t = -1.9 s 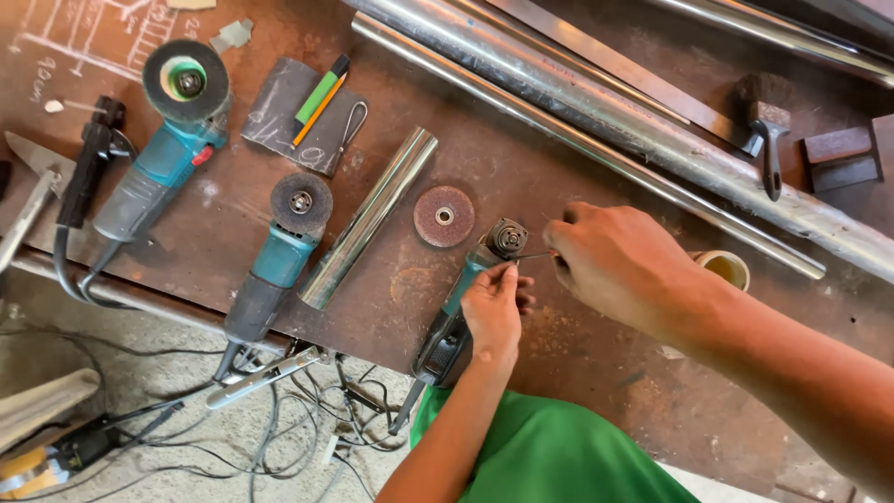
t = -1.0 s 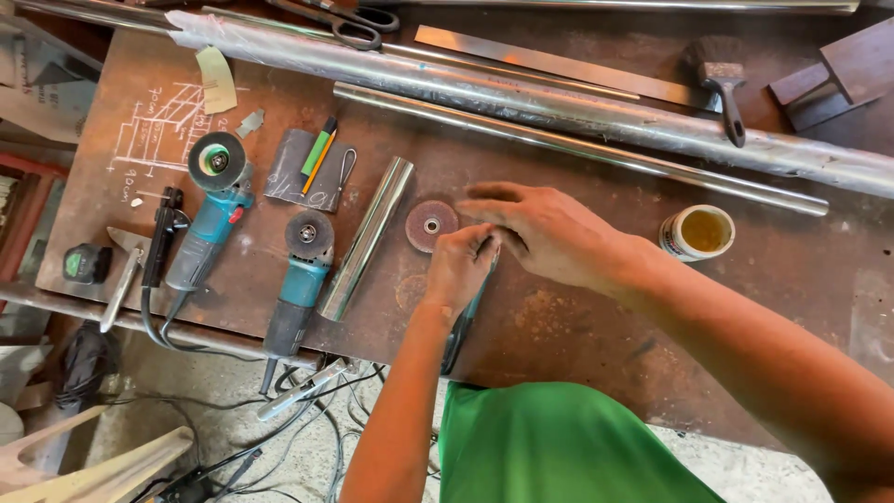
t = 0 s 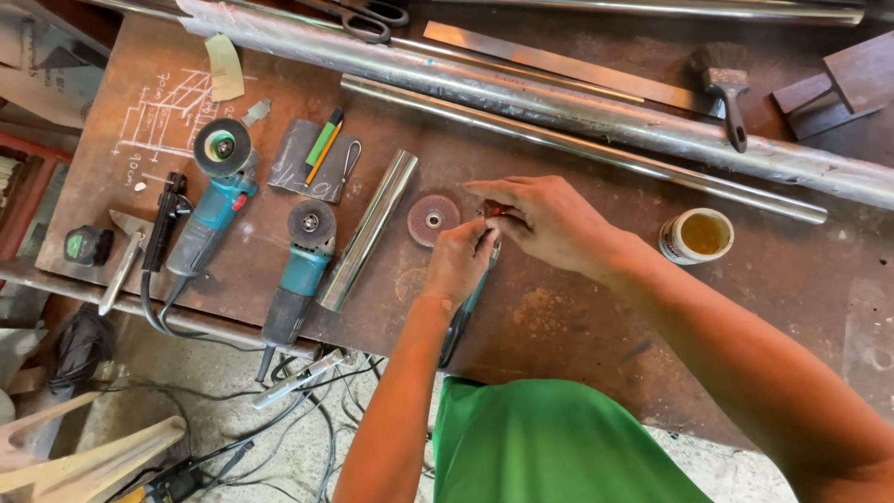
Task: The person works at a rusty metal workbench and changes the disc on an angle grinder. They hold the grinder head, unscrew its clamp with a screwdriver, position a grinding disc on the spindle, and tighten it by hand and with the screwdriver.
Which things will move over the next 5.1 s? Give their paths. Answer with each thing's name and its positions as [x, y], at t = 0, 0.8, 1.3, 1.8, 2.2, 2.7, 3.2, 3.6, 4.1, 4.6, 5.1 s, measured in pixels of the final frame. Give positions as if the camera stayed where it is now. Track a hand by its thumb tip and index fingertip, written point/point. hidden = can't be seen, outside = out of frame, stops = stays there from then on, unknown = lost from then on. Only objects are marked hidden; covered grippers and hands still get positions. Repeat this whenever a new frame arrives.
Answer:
teal angle grinder without a disc: [468, 300] [469, 301] [463, 305] [466, 302] [465, 299] [463, 309] [464, 307] [470, 294] [481, 301] stops
red-handled screwdriver: [493, 212] [491, 212] [491, 215] [498, 215] [491, 215] [496, 228] [489, 228] [522, 245] [576, 286] stops
left hand: [495, 235]/[495, 236] [503, 223]/[488, 206] [509, 239]/[495, 188] [501, 231]/[499, 212] [497, 227]/[479, 188] [512, 251]/[497, 201] [490, 241]/[499, 233] [499, 272]/[459, 236] [502, 287]/[483, 240] stops
right hand: [493, 226]/[473, 195] [475, 219]/[506, 209] [479, 226]/[497, 210] [486, 224]/[502, 221] [472, 232]/[507, 215] [481, 244]/[491, 223] [486, 242]/[497, 223] [548, 255]/[546, 247] [599, 308]/[591, 284] [600, 307]/[599, 284] [606, 317]/[581, 290]

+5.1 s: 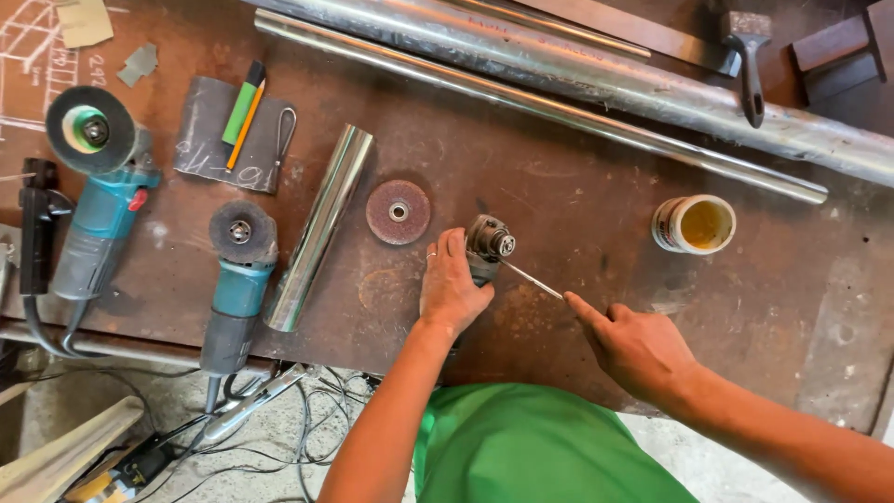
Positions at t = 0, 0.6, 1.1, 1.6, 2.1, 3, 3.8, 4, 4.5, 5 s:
teal angle grinder without a disc: [464, 300] [471, 301] [462, 302] [450, 300] [460, 304] [460, 302] [457, 303] [451, 308] [422, 328] [422, 328]
red-handled screwdriver: [562, 298] [567, 300] [601, 302] [622, 274] [575, 234] [535, 227] [459, 216] [467, 198] [460, 203] [471, 197]
left hand: [486, 287]/[464, 233] [488, 286]/[472, 238] [497, 282]/[467, 233] [479, 269]/[447, 211] [490, 254]/[478, 216] [500, 248]/[478, 213] [501, 248]/[473, 211] [503, 246]/[464, 209] [483, 217]/[485, 198] [481, 215]/[480, 197]
right hand: [596, 328]/[570, 296] [597, 335]/[579, 302] [630, 337]/[616, 310] [652, 311]/[659, 279] [610, 238]/[627, 222] [550, 228]/[557, 212] [455, 201]/[427, 168] [459, 197]/[442, 152] [472, 211]/[452, 201] [456, 221]/[443, 170]

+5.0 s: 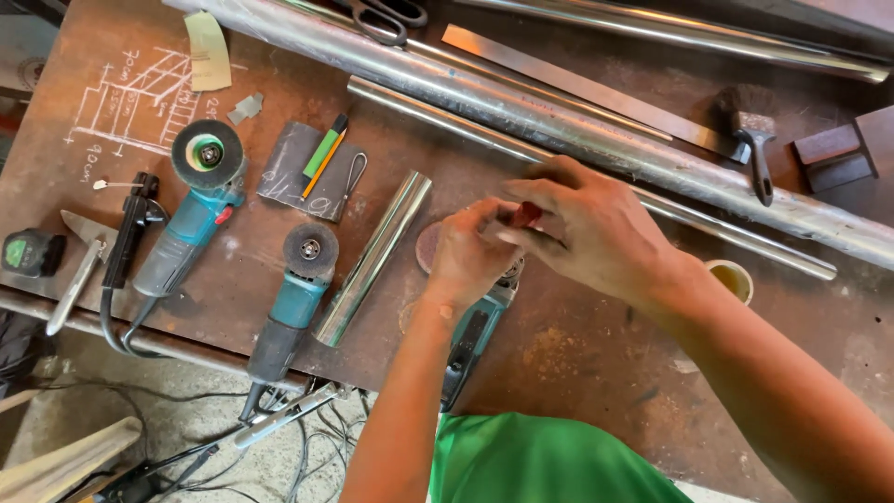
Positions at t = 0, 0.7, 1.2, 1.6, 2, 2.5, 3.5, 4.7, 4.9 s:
teal angle grinder without a disc: [478, 324] [478, 324] [478, 324] [478, 324] [478, 324] [478, 324] [498, 333] [509, 343] [508, 344]
red-handled screwdriver: [521, 218] [526, 219] [515, 224] [526, 219] [516, 224] [521, 224] [613, 301] [625, 325] [629, 327]
left hand: [525, 237]/[526, 220] [523, 237]/[521, 198] [523, 232]/[532, 202] [521, 238]/[524, 216] [525, 236]/[530, 210] [531, 240]/[522, 219] [542, 309]/[524, 269] [549, 306]/[553, 277] [548, 305]/[552, 277]
right hand: [510, 234]/[504, 191] [516, 235]/[520, 207] [517, 231]/[507, 211] [517, 232]/[516, 205] [523, 231]/[509, 211] [521, 244]/[502, 199] [638, 324]/[628, 300] [643, 334]/[627, 338] [653, 353]/[643, 323]

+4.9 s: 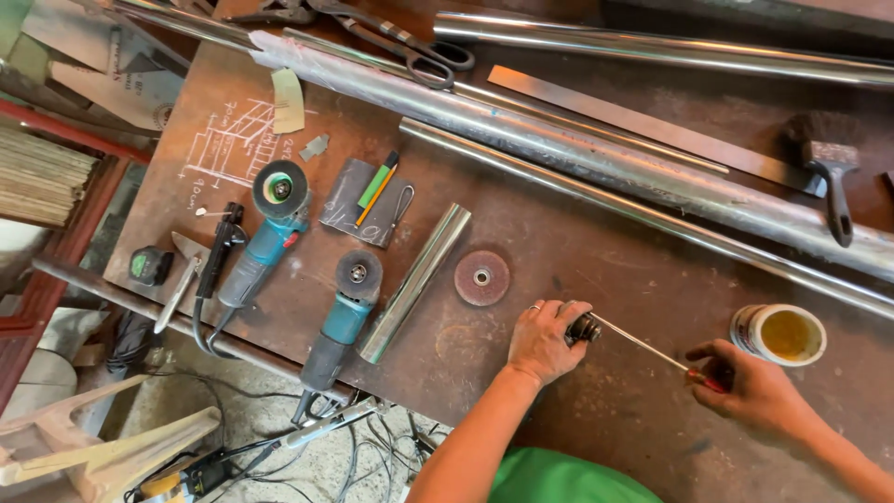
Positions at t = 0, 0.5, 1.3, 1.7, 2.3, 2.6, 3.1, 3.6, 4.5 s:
teal angle grinder without a disc: [539, 372] [538, 371] [540, 369] [531, 367] [521, 375] [520, 370] [521, 370] [520, 377] [524, 371]
red-handled screwdriver: [675, 363] [668, 349] [669, 358] [677, 375] [658, 384] [661, 383] [658, 393] [666, 392] [666, 384]
left hand: [584, 335]/[587, 307] [582, 336]/[585, 307] [584, 338]/[588, 309] [583, 347]/[587, 306] [573, 346]/[568, 325] [573, 344]/[566, 322] [572, 348]/[565, 323] [582, 345]/[591, 319] [587, 346]/[594, 318]
right hand: [702, 394]/[692, 361] [695, 377]/[682, 350] [686, 384]/[679, 367] [698, 409]/[689, 381] [681, 419]/[668, 384] [680, 414]/[668, 385] [675, 420]/[666, 394] [680, 416]/[685, 415] [674, 401]/[686, 402]

